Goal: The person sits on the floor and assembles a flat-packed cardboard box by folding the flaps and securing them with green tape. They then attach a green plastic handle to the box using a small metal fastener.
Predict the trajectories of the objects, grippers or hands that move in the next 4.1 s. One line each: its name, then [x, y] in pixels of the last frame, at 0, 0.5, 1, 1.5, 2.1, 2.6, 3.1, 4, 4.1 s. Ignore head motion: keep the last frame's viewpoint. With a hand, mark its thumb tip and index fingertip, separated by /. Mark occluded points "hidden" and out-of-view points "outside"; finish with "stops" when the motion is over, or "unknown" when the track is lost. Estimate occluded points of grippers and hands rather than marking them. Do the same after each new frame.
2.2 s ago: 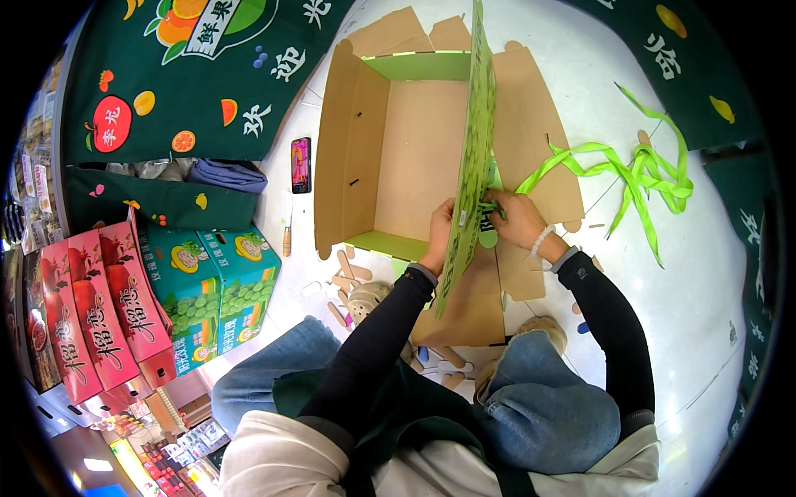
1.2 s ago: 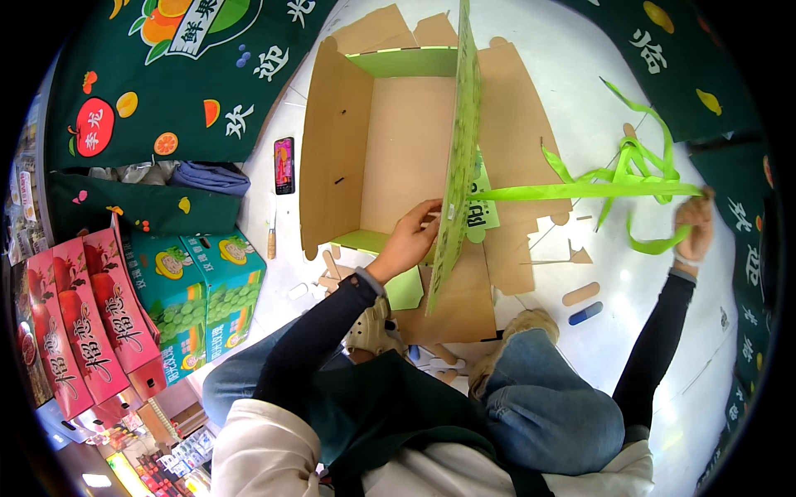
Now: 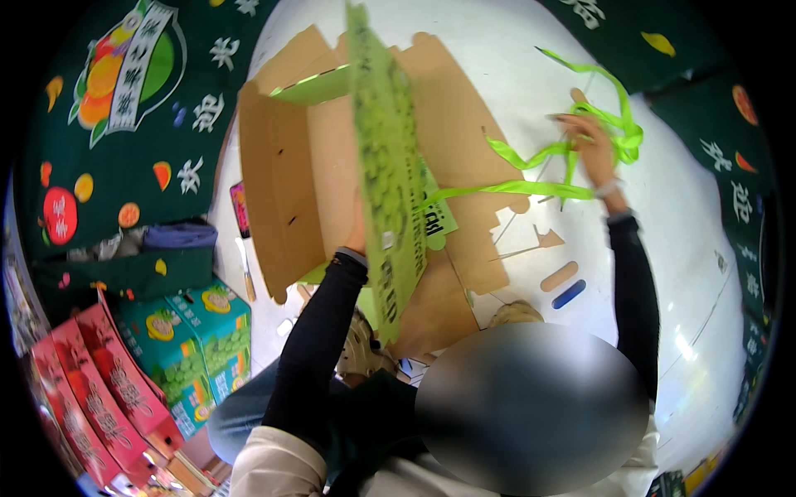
green grape-print cardboard box: [348, 180] [349, 178] [351, 177] [344, 176] [352, 176] [356, 173] [352, 175] [370, 174] [370, 175]
green ribbon handle: [547, 189] [554, 183] [550, 180] [533, 158] [532, 161] [536, 160] [532, 158] [547, 153] [548, 154]
left hand: [387, 181]/[397, 177] [367, 161]/[375, 160] [372, 153]/[379, 152] [407, 133]/[412, 135] [411, 131]/[415, 135] [417, 129]/[421, 127] [416, 144]/[421, 137] [424, 148]/[419, 148] [423, 147]/[419, 148]
right hand: [567, 128]/[560, 117] [415, 126]/[414, 121] [411, 132]/[410, 127] [423, 131]/[419, 112] [428, 135]/[429, 122] [435, 128]/[430, 121] [443, 132]/[428, 119] [462, 133]/[444, 123] [462, 133]/[444, 122]

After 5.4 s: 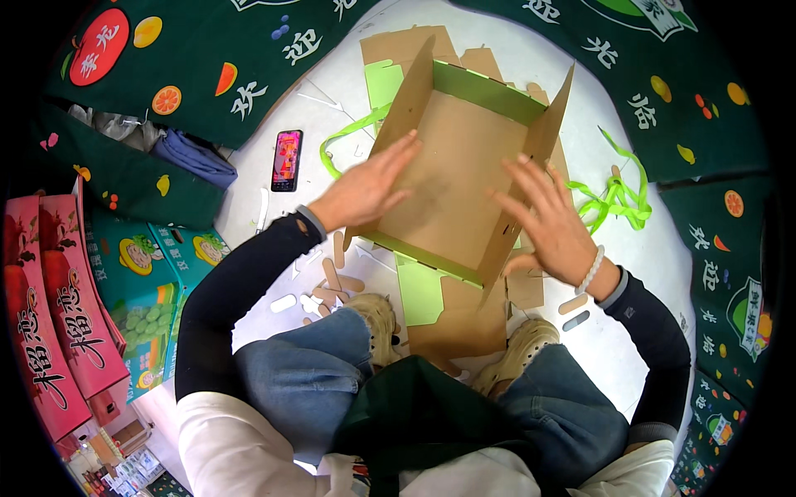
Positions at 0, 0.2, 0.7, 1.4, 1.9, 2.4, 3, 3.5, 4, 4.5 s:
green grape-print cardboard box: [458, 171] [461, 166] [463, 158] [469, 161] [471, 158] [468, 160] [466, 161] [470, 164] [623, 176] [665, 295]
green ribbon handle: [587, 205] [587, 205] [587, 205] [587, 205] [587, 205] [587, 205] [587, 205] [571, 200] [643, 274] [667, 308]
left hand: [405, 196]/[418, 149] [406, 182]/[407, 130] [436, 178]/[416, 134] [449, 211]/[440, 159] [448, 205]/[452, 156] unknown
right hand: [510, 270]/[492, 195] [501, 237]/[489, 165] [450, 208]/[439, 161] [460, 222]/[447, 188] [463, 206]/[455, 171] unknown

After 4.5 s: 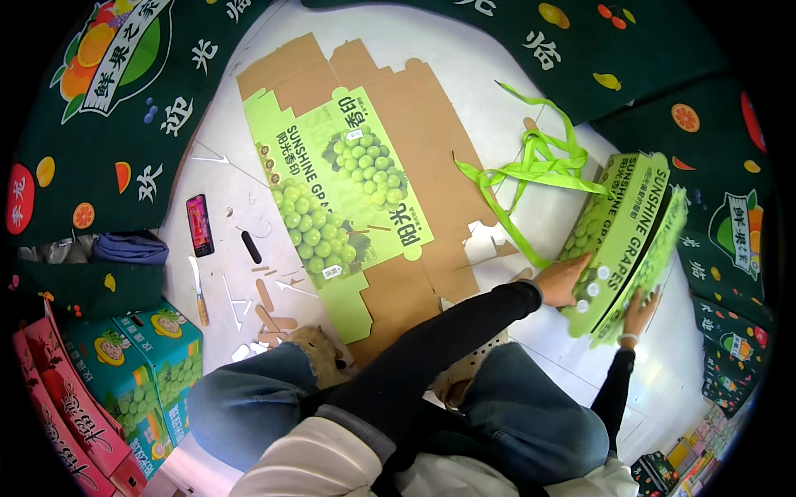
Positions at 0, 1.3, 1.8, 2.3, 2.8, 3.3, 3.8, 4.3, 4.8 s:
green grape-print cardboard box: [628, 242] [614, 230] stops
flat-packed grape-print cardboard box: [361, 193] [364, 192] [353, 198] [335, 202] [323, 215] [330, 214] [328, 213] [325, 203] [333, 194]
left hand: [577, 301]/[590, 249] [428, 230]/[431, 228] [299, 304]/[302, 301] [267, 320]/[268, 313] [260, 317]/[259, 311] [277, 336]/[268, 312] [279, 338]/[268, 329] [310, 335]/[303, 317] [322, 326]/[322, 310]
right hand: [645, 291]/[661, 286] [536, 214]/[508, 199] [477, 178]/[479, 146] [481, 184]/[487, 145] [465, 183]/[449, 153] [473, 194]/[452, 160] [433, 296]/[423, 292] [427, 292]/[426, 286] [438, 282]/[436, 276]

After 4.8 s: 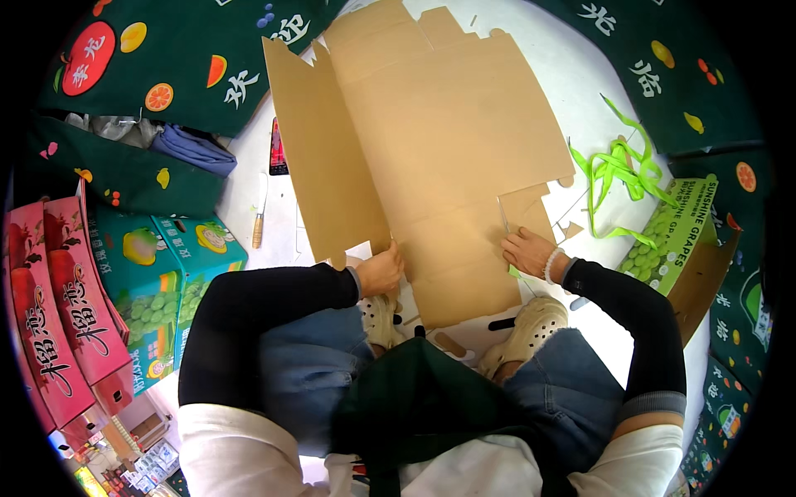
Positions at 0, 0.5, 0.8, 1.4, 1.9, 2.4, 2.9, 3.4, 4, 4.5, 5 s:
flat-packed grape-print cardboard box: [433, 149] [453, 140] [450, 137] [449, 129] [435, 135] [435, 135] [437, 141] [439, 140] [435, 142] stops
left hand: [389, 275]/[392, 259] [409, 260]/[410, 252] [407, 259]/[408, 251] [405, 254]/[408, 244] [394, 259]/[398, 252] [387, 253]/[398, 245] [389, 249]/[407, 239] [386, 253]/[412, 238] [384, 259]/[407, 243] [393, 257]/[411, 242] [395, 237]/[414, 230]
right hand: [516, 259]/[514, 253] [566, 235]/[558, 225] [569, 235]/[563, 226] [586, 211]/[577, 197] [561, 232]/[547, 219] [560, 213]/[552, 203] [565, 224]/[591, 194] [561, 220]/[556, 215] [549, 220]/[547, 219] [553, 217]/[547, 220] [552, 228]/[547, 229]

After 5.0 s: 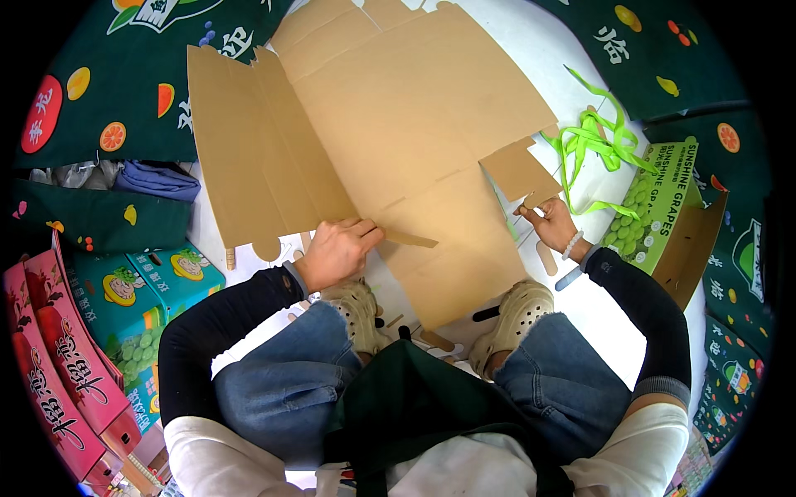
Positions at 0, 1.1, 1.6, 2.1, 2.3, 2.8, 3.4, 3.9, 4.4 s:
flat-packed grape-print cardboard box: [388, 143] [398, 127] [399, 128] [399, 128] [400, 128] [401, 133] [404, 139] [413, 140] [424, 136]
left hand: [360, 245]/[378, 236] [401, 241]/[411, 233] [399, 246]/[405, 239] [399, 253]/[401, 246] [401, 255]/[400, 249] [397, 257]/[397, 252] [394, 256]/[396, 252] [495, 212]/[486, 212] [502, 208]/[497, 207]
right hand: [524, 212]/[520, 213] [556, 169]/[550, 171] [551, 176]/[551, 180] [549, 172]/[548, 170] [541, 165]/[543, 166] [538, 188]/[536, 189] [534, 201]/[528, 208] [510, 199]/[501, 207] [513, 207]/[506, 213]

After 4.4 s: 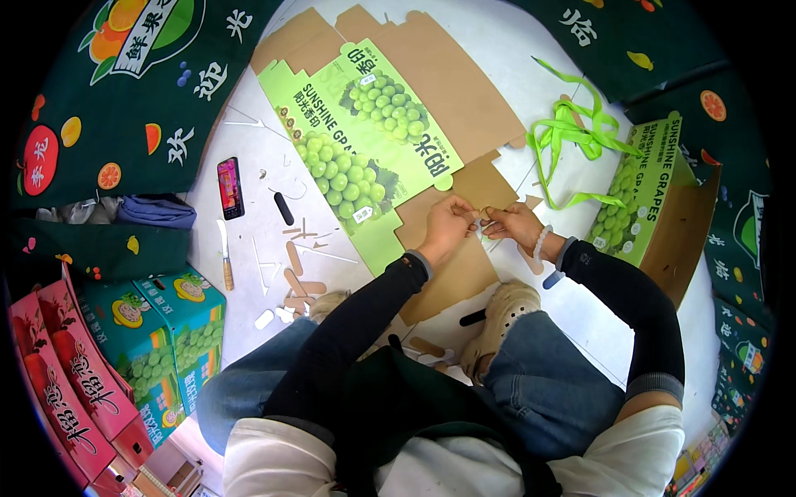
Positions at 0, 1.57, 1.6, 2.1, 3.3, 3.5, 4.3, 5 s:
flat-packed grape-print cardboard box: [392, 149] [376, 143] [373, 144] [392, 139] [383, 157] [382, 151] [369, 139] [369, 137]
left hand: [476, 211]/[471, 211] [401, 272]/[399, 264] [402, 273]/[399, 267] [414, 276]/[409, 272] [398, 247]/[393, 244] [384, 254]/[377, 253] [371, 240]/[375, 233] [375, 223]/[377, 215]
right hand: [487, 209]/[482, 216] [503, 185]/[501, 162] [502, 182]/[498, 160] [515, 181]/[506, 174] [489, 191]/[467, 178] [489, 186]/[468, 175] [448, 178]/[452, 178] [451, 183]/[442, 179]

